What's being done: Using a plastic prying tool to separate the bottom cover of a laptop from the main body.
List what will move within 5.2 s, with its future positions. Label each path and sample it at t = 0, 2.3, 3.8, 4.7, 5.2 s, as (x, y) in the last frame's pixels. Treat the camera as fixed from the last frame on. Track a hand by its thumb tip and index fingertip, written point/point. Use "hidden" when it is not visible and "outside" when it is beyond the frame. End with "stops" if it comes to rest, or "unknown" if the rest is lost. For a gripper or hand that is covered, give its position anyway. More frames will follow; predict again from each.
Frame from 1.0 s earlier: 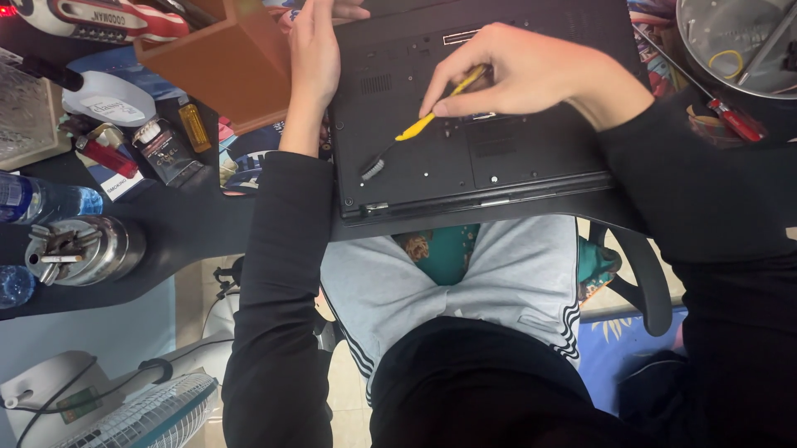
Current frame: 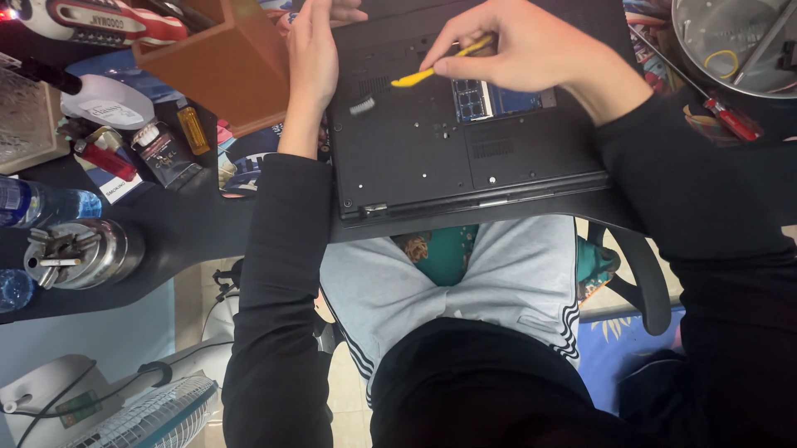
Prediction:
yellow and black toothbrush: (418, 76) (431, 27) (429, 52) (423, 146) (417, 141)
right hand: (437, 74)/(425, 75) (457, 15)/(451, 14) (449, 42)/(439, 40) (442, 135)/(425, 138) (439, 134)/(422, 137)

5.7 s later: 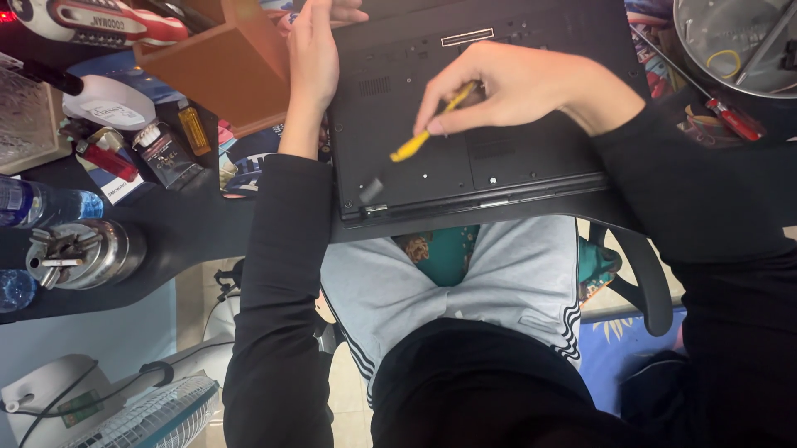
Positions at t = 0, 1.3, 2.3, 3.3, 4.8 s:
yellow and black toothbrush: (415, 143) (438, 150) (433, 143) (424, 81) (430, 16)
right hand: (431, 131)/(416, 136) (452, 133)/(435, 138) (456, 132)/(438, 137) (444, 78)/(432, 79) (451, 23)/(434, 17)

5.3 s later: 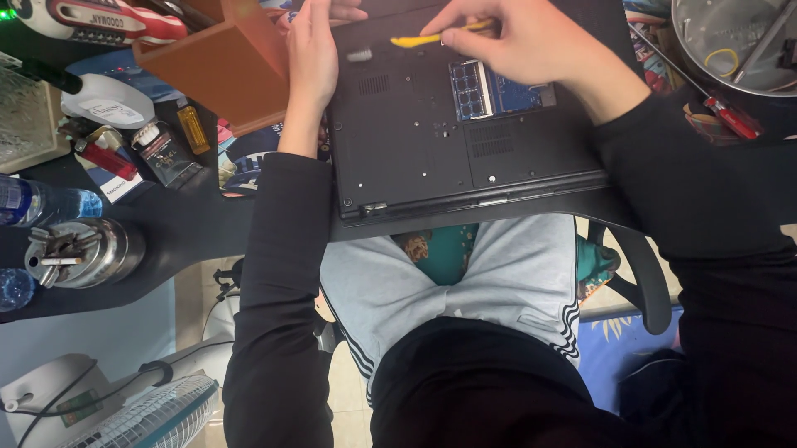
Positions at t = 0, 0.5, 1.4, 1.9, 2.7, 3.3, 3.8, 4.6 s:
yellow and black toothbrush: (420, 40) (413, 56) (417, 128) (418, 135) (427, 150) (429, 128) (420, 80) (430, 32)
right hand: (449, 30)/(433, 26) (441, 48)/(422, 52) (437, 107)/(415, 114) (441, 117)/(419, 124) (445, 131)/(425, 138) (450, 106)/(429, 113) (444, 77)/(428, 84) (451, 29)/(439, 33)

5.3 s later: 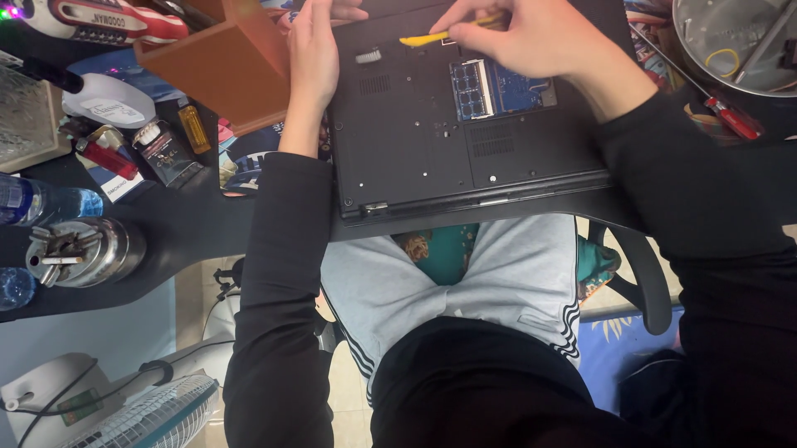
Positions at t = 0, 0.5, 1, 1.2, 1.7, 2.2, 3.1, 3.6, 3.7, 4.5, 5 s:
yellow and black toothbrush: (427, 39) (428, 24) (425, 27) (426, 33) (429, 36) (429, 55) (423, 123) (431, 140) (425, 127) (423, 125) (421, 121)
right hand: (453, 27)/(440, 26) (449, 28)/(434, 23) (453, 20)/(440, 9) (450, 22)/(436, 19) (451, 34)/(434, 34) (455, 52)/(437, 58) (448, 112)/(428, 119) (447, 116)/(431, 127) (448, 114)/(431, 126) (445, 110)/(428, 119) (442, 102)/(423, 107)

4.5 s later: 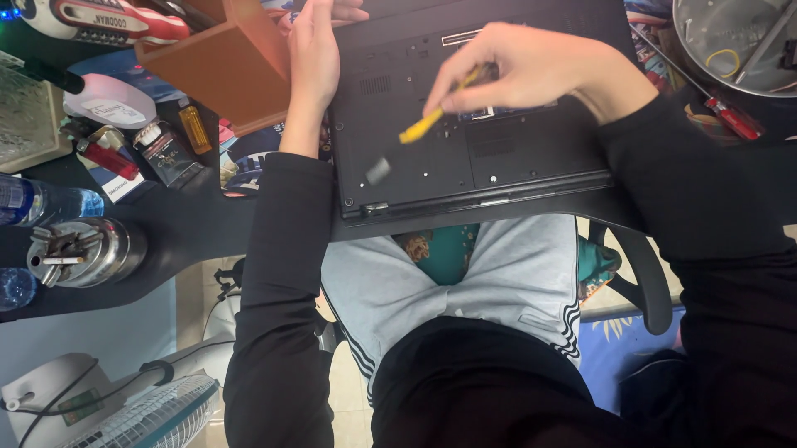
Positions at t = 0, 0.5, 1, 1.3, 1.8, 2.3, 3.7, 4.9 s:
yellow and black toothbrush: (423, 124) (421, 121) (418, 98) (415, 70) (418, 47) (421, 30) (439, 17) (419, 32)
right hand: (445, 110)/(428, 119) (442, 102)/(423, 107) (439, 80)/(423, 83) (435, 69)/(421, 74) (441, 42)/(425, 46) (442, 30)/(427, 29) (463, 21)/(448, 20) (445, 26)/(430, 19)

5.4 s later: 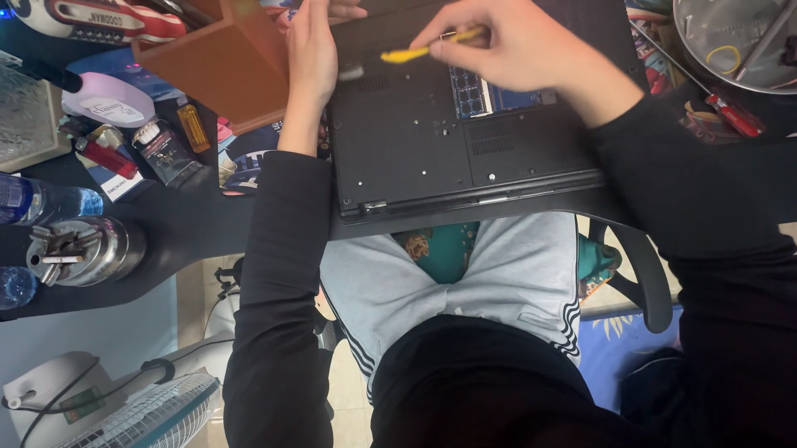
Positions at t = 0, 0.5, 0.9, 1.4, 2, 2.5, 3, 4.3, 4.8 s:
yellow and black toothbrush: (410, 53) (411, 141) (418, 146) (424, 148) (421, 143) (424, 133) (425, 125) (429, 126) (426, 148)
right hand: (434, 46)/(418, 47) (432, 125)/(409, 129) (438, 130)/(418, 138) (443, 130)/(421, 136) (444, 128)/(425, 135) (446, 114)/(425, 121) (445, 107)/(424, 113) (451, 107)/(429, 111) (445, 130)/(423, 133)

